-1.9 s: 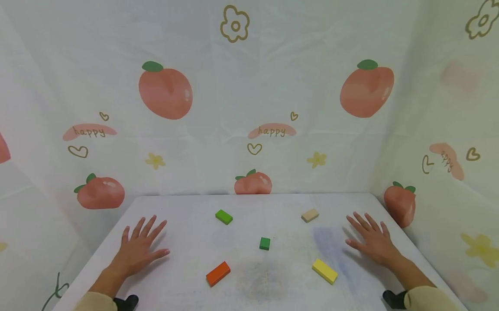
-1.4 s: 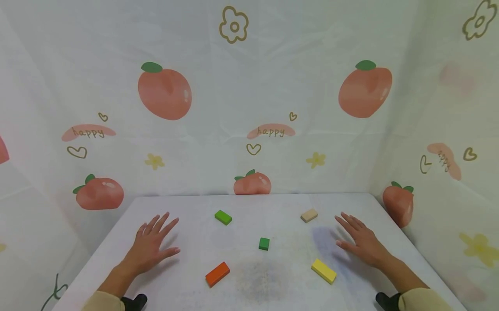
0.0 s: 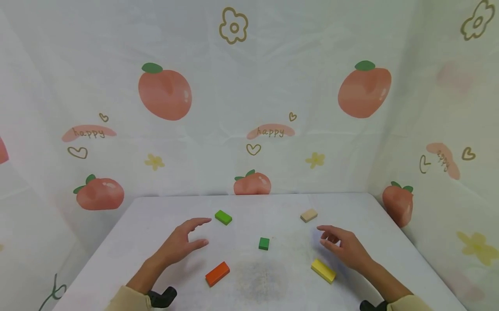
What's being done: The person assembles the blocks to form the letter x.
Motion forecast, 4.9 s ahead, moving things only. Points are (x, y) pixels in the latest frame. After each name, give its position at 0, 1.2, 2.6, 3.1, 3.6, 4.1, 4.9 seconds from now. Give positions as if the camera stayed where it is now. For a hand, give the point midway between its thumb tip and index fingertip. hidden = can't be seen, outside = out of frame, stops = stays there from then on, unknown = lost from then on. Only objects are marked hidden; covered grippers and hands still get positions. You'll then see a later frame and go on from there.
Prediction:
yellow rectangular block: (324, 270) (324, 270) (319, 261) (315, 258) (312, 252) (310, 249) (299, 250)
left hand: (207, 232) (240, 239) (255, 243) (257, 242) stops
right hand: (318, 237) (310, 261) (313, 265) (310, 261) (307, 255) (304, 252) (294, 252)

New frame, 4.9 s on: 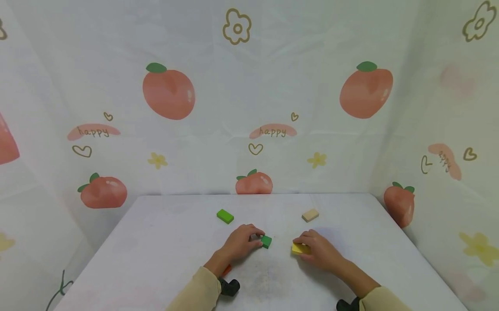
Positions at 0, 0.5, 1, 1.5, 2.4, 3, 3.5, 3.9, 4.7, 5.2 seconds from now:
yellow rectangular block: (301, 249) (295, 248) (288, 249) (279, 249) stops
left hand: (262, 242) (262, 242) (262, 241) (262, 241) (262, 241) (261, 239) (256, 239) (248, 243) (237, 254) (233, 263)
right hand: (295, 251) (289, 250) (282, 251) (275, 251) (272, 248) (269, 247) stops

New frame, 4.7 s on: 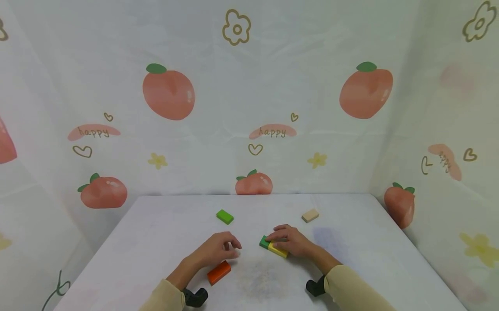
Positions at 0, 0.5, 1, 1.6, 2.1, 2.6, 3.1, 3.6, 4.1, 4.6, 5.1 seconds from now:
orange rectangular block: (219, 273) (219, 273) (220, 274) (221, 271) (224, 270) (226, 268) (234, 254) (243, 252) (249, 250) (254, 248) (257, 248)
left hand: (236, 255) (232, 263) (231, 268) (228, 272) (228, 272) (229, 270) (237, 257) (245, 255) (251, 251) (256, 248) (260, 250)

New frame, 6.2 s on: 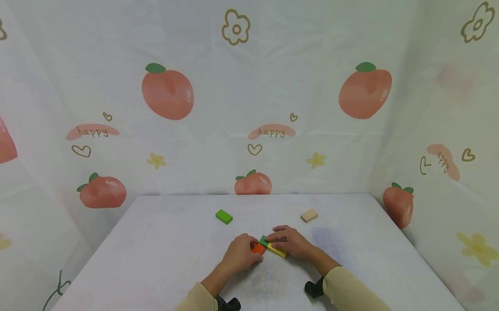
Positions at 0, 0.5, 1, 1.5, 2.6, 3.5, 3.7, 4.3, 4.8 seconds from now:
right hand: (267, 244) (267, 244) (266, 244) (266, 244) (271, 238) (292, 225) (295, 223) (299, 221) (301, 221)

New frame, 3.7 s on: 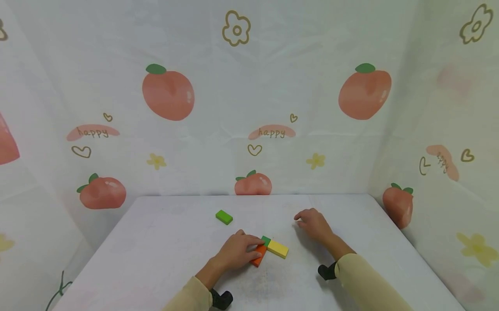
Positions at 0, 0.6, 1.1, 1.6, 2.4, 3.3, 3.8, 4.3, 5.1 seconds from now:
plain wooden rectangular block: hidden hidden hidden (306, 220) (303, 222) (293, 226) (288, 228) (282, 231) (275, 234)
right hand: (295, 223) (299, 222) (301, 222) (302, 222) (299, 226) (289, 229) (284, 231) (279, 235) (273, 238)

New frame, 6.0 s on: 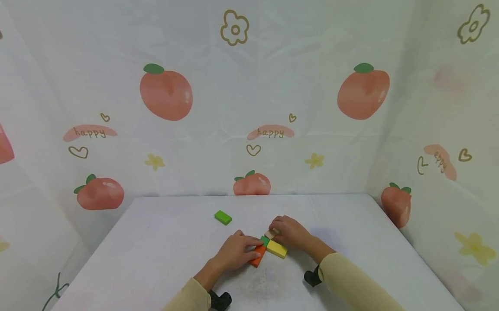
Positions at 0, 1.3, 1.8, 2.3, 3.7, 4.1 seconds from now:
left hand: (260, 251) (260, 251) (259, 252) (259, 251) (241, 231) (237, 227)
right hand: (269, 238) (266, 238) (267, 238) (267, 235) (260, 257) (261, 259)

